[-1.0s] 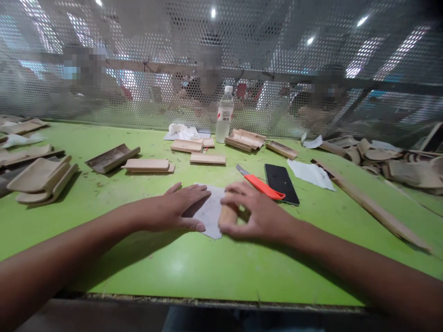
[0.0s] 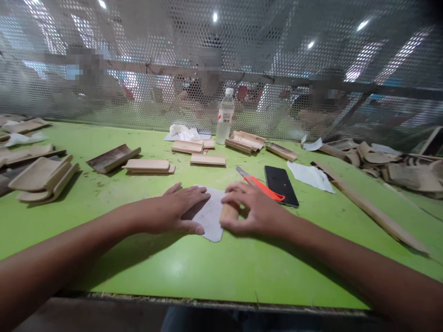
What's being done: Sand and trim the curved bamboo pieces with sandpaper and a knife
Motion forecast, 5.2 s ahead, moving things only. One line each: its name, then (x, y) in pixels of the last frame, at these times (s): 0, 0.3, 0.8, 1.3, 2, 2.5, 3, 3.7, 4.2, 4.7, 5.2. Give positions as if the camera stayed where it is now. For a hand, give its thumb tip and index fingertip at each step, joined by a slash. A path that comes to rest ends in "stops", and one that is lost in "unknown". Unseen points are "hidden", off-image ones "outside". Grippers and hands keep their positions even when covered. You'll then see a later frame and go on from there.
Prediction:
small curved bamboo piece: (230, 211) (230, 205) (231, 216) (222, 214) (223, 222) (225, 216) (220, 213) (216, 221) (242, 185) (235, 199) (239, 205)
right hand: (222, 232)/(220, 210) (220, 229)/(219, 207) (225, 237)/(221, 214) (214, 238)/(220, 209) (221, 241)/(222, 217) (221, 234)/(226, 217) (214, 228)/(218, 209) (210, 230)/(213, 213) (257, 165)/(228, 180) (254, 170)/(216, 199) (257, 176)/(216, 204)

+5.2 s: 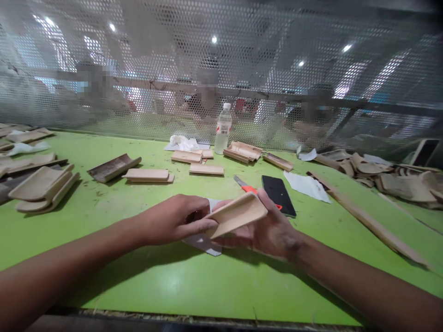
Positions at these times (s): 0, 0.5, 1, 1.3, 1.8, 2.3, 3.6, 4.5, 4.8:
small curved bamboo piece: (236, 214) (235, 210) (217, 203) (215, 199) (216, 201) (217, 196) (218, 226) (226, 212) (222, 213)
left hand: (217, 223)/(200, 227) (214, 210)/(202, 214) (202, 183)/(192, 200) (200, 180)/(199, 206) (209, 197)/(206, 201) (204, 183)/(199, 205) (201, 250)/(207, 200) (201, 250)/(200, 190) (201, 252)/(199, 191)
right hand: (252, 186)/(213, 214) (259, 193)/(208, 210) (233, 202)/(221, 198) (235, 200)/(224, 194) (233, 201)/(223, 195) (235, 198)/(225, 192) (219, 237)/(207, 219) (227, 221)/(221, 205) (222, 223)/(215, 207)

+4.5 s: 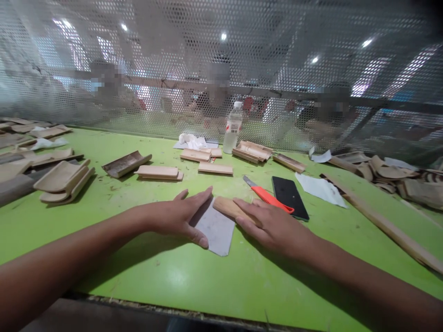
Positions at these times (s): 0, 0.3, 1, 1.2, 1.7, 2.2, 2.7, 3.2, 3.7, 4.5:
small curved bamboo piece: (235, 212) (232, 212) (232, 216) (227, 228) (246, 198) (244, 230) (243, 235) (244, 226) (243, 218) (245, 223)
left hand: (210, 248)/(209, 189) (211, 250)/(208, 190) (212, 252)/(210, 189) (212, 252)/(210, 191) (210, 252)/(212, 192) (224, 255)/(223, 203) (222, 260)/(221, 203) stops
right hand: (237, 220)/(231, 204) (232, 222)/(224, 206) (235, 229)/(223, 212) (235, 232)/(221, 215) (252, 201)/(243, 186) (249, 236)/(236, 217) (250, 240)/(234, 221) (249, 238)/(234, 220) (247, 235)/(233, 217) (250, 232)/(235, 216)

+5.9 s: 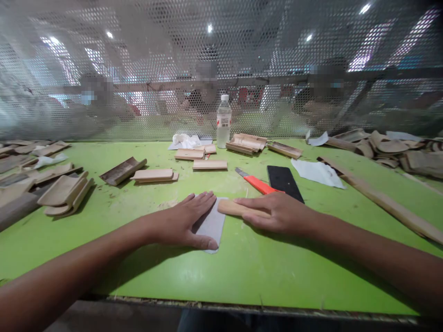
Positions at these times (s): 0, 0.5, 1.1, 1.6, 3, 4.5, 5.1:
small curved bamboo piece: (241, 210) (234, 212) (245, 189) (254, 177) (252, 185) stops
grey sandpaper sheet: (206, 223) (206, 224) (202, 224) (190, 172) (183, 216) (167, 210) (165, 214)
left hand: (218, 251)/(215, 198) (219, 250)/(212, 194) (205, 210)/(198, 194) (178, 155)/(191, 138) (174, 191)/(178, 189) (165, 200)/(161, 200) (158, 205)/(160, 202)
right hand: (245, 227)/(231, 212) (238, 224)/(225, 208) (248, 193)/(243, 181) (260, 180)/(254, 173) (259, 180)/(247, 195) (257, 183)/(248, 198) (257, 183)/(258, 204)

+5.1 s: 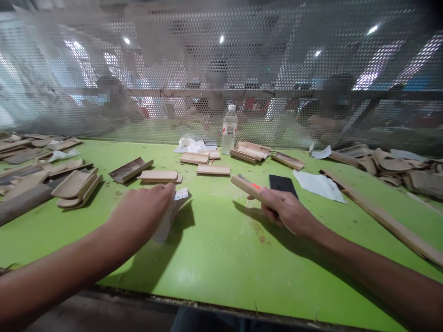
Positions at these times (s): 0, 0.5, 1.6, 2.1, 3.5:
grey sandpaper sheet: (168, 213) (167, 212) (157, 198) (150, 206) (164, 194)
left hand: (162, 204)/(165, 201) (166, 200)/(158, 201) (154, 182)/(150, 190) (144, 195)/(142, 199) (165, 177)/(159, 184)

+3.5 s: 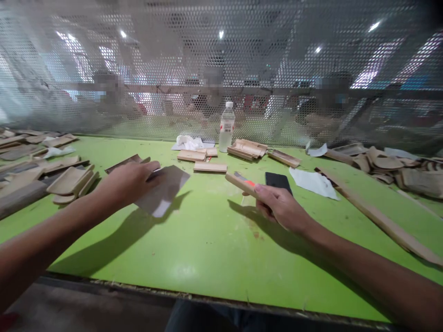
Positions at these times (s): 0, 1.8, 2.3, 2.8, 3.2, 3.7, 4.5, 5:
small curved bamboo piece: (248, 187) (236, 209) (234, 219) (230, 232) (234, 217) (229, 220) (234, 224) (230, 233)
grey sandpaper sheet: (161, 191) (223, 250) (213, 229) (209, 233) (209, 232) (209, 231) (199, 234) (198, 235)
left hand: (162, 174)/(156, 181) (215, 254)/(215, 188) (217, 252)/(215, 192) (212, 255)/(214, 194) (212, 255)/(215, 195) (213, 254)/(215, 195) (206, 266)/(212, 207) (204, 267)/(210, 208)
right hand: (253, 186)/(252, 206) (249, 205)/(236, 210) (242, 225)/(231, 212) (242, 234)/(227, 216) (240, 232)/(227, 215) (236, 234)/(223, 219) (243, 231)/(230, 217) (240, 236)/(227, 221)

